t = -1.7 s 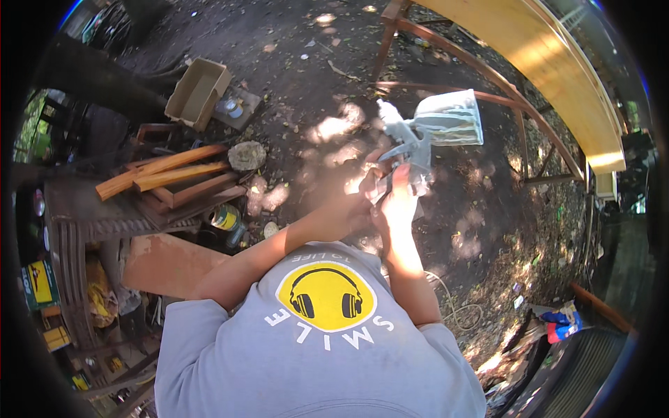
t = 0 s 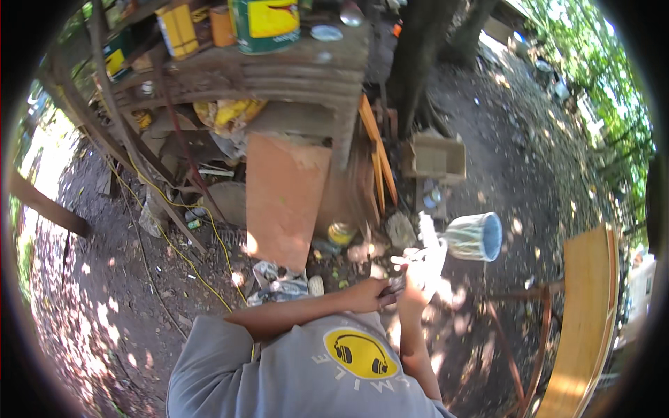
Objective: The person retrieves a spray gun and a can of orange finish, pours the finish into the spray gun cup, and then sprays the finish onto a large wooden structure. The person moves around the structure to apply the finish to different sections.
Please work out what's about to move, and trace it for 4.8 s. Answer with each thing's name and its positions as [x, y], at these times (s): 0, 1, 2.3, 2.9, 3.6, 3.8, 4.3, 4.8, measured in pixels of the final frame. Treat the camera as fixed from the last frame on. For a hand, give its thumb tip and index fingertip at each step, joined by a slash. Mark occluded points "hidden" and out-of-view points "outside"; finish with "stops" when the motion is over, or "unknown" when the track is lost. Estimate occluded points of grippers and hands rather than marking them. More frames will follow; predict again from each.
metal spray gun with cup: [444, 249] [211, 259] [245, 386] [198, 271] [257, 184] [259, 189] stops
green Boysen can with stir stick: [268, 23] [268, 23] [275, 20] [289, 5] [280, 9] [277, 18] [266, 30] [264, 27]
air hose: hidden [219, 346] [217, 334] [216, 341] [195, 330] stops
left hand: [393, 296]/[396, 284] [230, 270]/[235, 277] [257, 378]/[268, 375] [221, 287]/[227, 294] [264, 224]/[267, 244] [265, 228]/[267, 245] [264, 232]/[268, 249] [266, 233]/[269, 253]
right hand: [408, 270]/[411, 260] [348, 80]/[338, 77] outside outside outside outside outside outside

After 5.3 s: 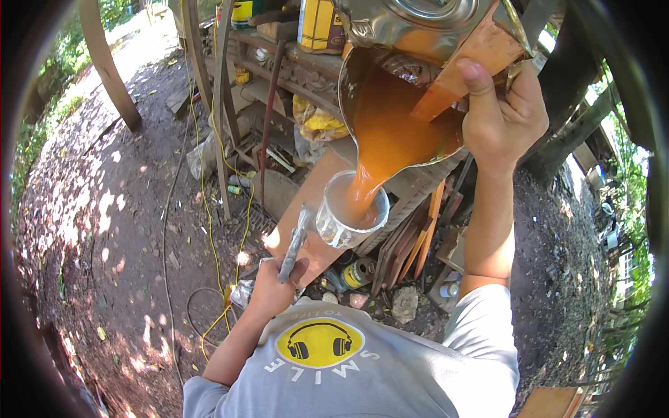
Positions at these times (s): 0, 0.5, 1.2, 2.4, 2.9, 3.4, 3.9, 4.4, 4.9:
metal spray gun with cup: [316, 225] [315, 224] [284, 229] [321, 226] [367, 266] [435, 368] outside outside outside
green Boysen can with stir stick: [408, 99] [405, 101] [394, 56] [395, 53] [395, 53] [395, 53] [395, 53] [395, 53] hidden
white spray cup lid: hidden hidden hidden [428, 149] [408, 259] [459, 375] outside outside outside
left hand: [305, 261]/[296, 278] [303, 262]/[299, 275] [283, 265]/[281, 282] [308, 260]/[300, 275] [352, 295]/[341, 300] [402, 384]/[389, 381] outside outside outside
right hand: [460, 58]/[475, 52] [457, 32]/[456, 27] [453, 11]/[456, 19] [428, 162]/[445, 132] [414, 295]/[436, 265] outside/[487, 405] outside outside outside

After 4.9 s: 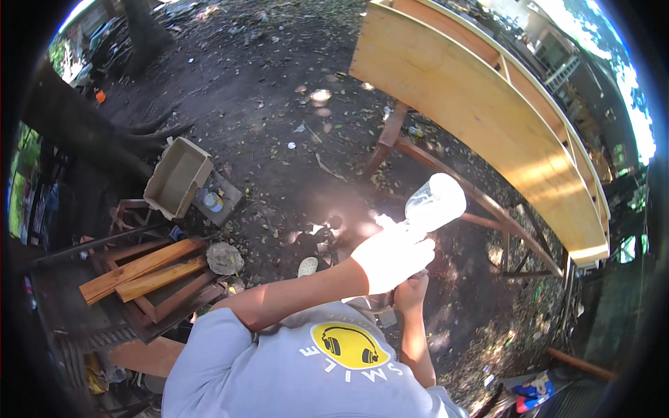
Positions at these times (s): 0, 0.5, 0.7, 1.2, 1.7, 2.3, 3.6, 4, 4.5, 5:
metal spray gun with cup: [414, 222] [399, 174] [408, 169] [439, 178] [432, 157] [392, 65] [544, 173] [521, 158] [415, 69] [503, 145]
white spray cup lid: [447, 194] [436, 144] [442, 143] [470, 157] [461, 134] [420, 45] [574, 168] [552, 150] [444, 47] [532, 135]
air hose: hidden [364, 269] [376, 265] hidden hidden [360, 115] [423, 200] [418, 206] [371, 178] [415, 209]
left hand: [414, 269]/[417, 258] [412, 218]/[419, 210] [418, 218]/[422, 210] [449, 223]/[446, 221] [438, 199]/[448, 191] [371, 92]/[376, 83] [291, 161]/[285, 162] [276, 182]/[274, 180] [268, 178]/[264, 178] [253, 196]/[253, 191]
right hand: [400, 269]/[396, 263] [390, 226]/[394, 212] [396, 226]/[396, 212] [423, 229]/[421, 221] [422, 199]/[418, 194] [381, 87]/[377, 88] [526, 172]/[524, 175] [501, 162]/[496, 164] [404, 84]/[402, 87] [483, 152]/[482, 156]

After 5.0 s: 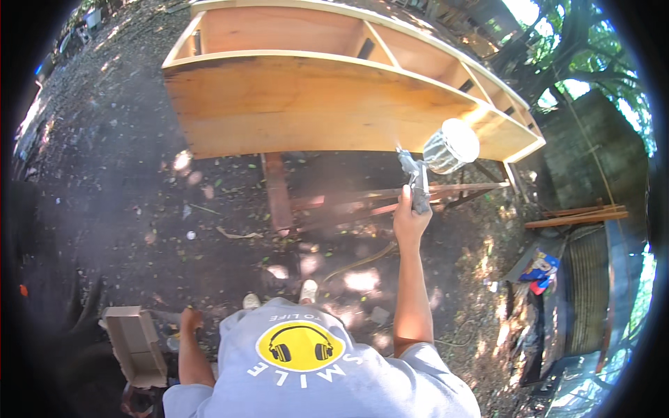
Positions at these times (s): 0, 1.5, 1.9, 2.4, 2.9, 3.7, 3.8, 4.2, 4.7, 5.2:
metal spray gun with cup: [425, 167] [274, 161] [425, 178] [474, 183] [359, 179] [359, 179] [388, 181] [456, 187] [487, 184] [493, 190]
white spray cup lid: [460, 140] [283, 117] [453, 156] [496, 171] [383, 145] [378, 148] [408, 153] [476, 170] [505, 174] [509, 182]
air hose: [355, 265] hidden [371, 260] [392, 254] [368, 258] [328, 264] [340, 263] [385, 257] [420, 243] [436, 238]
left hand: [204, 322]/[200, 316] [206, 317]/[205, 324] [218, 311]/[215, 317] [225, 290]/[222, 299] [209, 305]/[207, 309] [215, 319]/[214, 323] [220, 311]/[218, 311] [260, 272]/[258, 267] [277, 256]/[272, 262] [329, 235]/[324, 238]
right hand: [406, 191]/[405, 191] [275, 196]/[276, 185] [407, 193]/[410, 189] [458, 189]/[459, 190] [349, 207]/[348, 202] [350, 203]/[350, 201] [376, 201]/[377, 200] [443, 199]/[442, 198] [477, 189]/[476, 190] [482, 194]/[481, 196]

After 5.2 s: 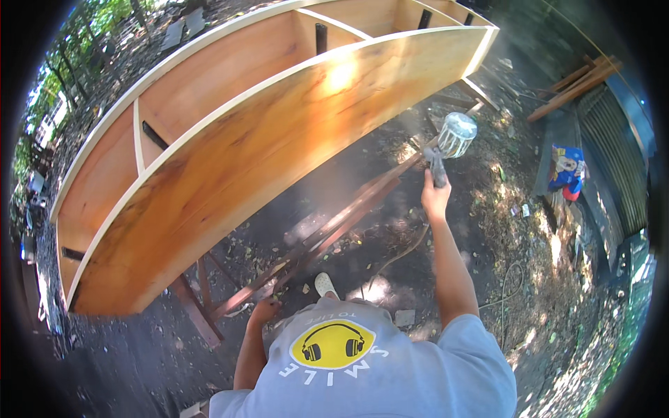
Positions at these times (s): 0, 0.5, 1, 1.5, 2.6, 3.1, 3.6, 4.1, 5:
metal spray gun with cup: [441, 153] [317, 234] [199, 305] [163, 324] [389, 184] [454, 143] [480, 113] [499, 99] [504, 97]
white spray cup lid: [461, 125] [318, 196] [177, 275] [137, 302] [394, 147] [462, 118] [487, 94] [507, 86] [505, 79]
air hose: [389, 261] [333, 303] [304, 337] [269, 351] [378, 282] [436, 232] [460, 187] [479, 166] [499, 167]
left hand: [279, 305]/[279, 307] [284, 377]/[283, 378] [304, 407]/[304, 407] [298, 413]/[302, 415] [292, 343]/[293, 344] [314, 333]/[315, 341] [381, 249]/[379, 256] [400, 252]/[399, 258] [461, 203]/[456, 209]
right hand: [427, 170]/[429, 171] [319, 261]/[320, 257] [215, 329]/[217, 321] [180, 345]/[179, 325] [390, 205]/[391, 203] [449, 159]/[448, 157] [476, 124]/[475, 125] [494, 105]/[493, 106] [506, 108]/[503, 107]

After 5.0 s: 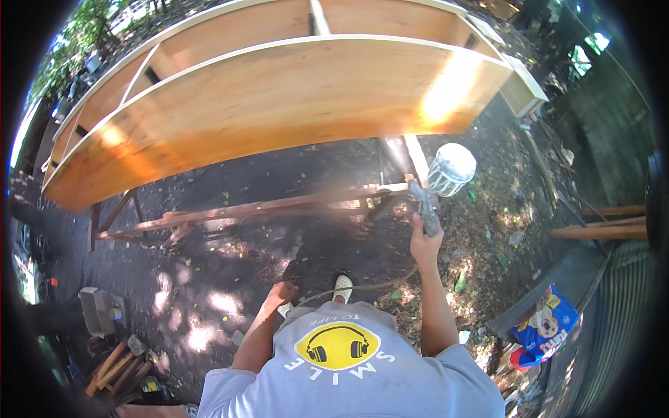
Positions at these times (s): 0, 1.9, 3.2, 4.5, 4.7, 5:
metal spray gun with cup: [432, 193] [505, 165] [133, 161] [555, 150] [525, 147] [383, 122]
white spray cup lid: [457, 161] [533, 146] [116, 121] [581, 126] [555, 119] [414, 58]
air hose: [355, 287] [395, 269] [241, 262] [403, 255] [364, 246] [242, 246]
left hand: [296, 288]/[292, 290] [259, 308]/[254, 305] [239, 343]/[240, 346] [298, 276]/[295, 275] [240, 245]/[236, 247] [143, 219]/[149, 232]
right hand: [417, 214]/[419, 209] [482, 179]/[485, 180] [143, 189]/[149, 182] [532, 154]/[531, 157] [504, 161]/[502, 166] [363, 164]/[364, 168]

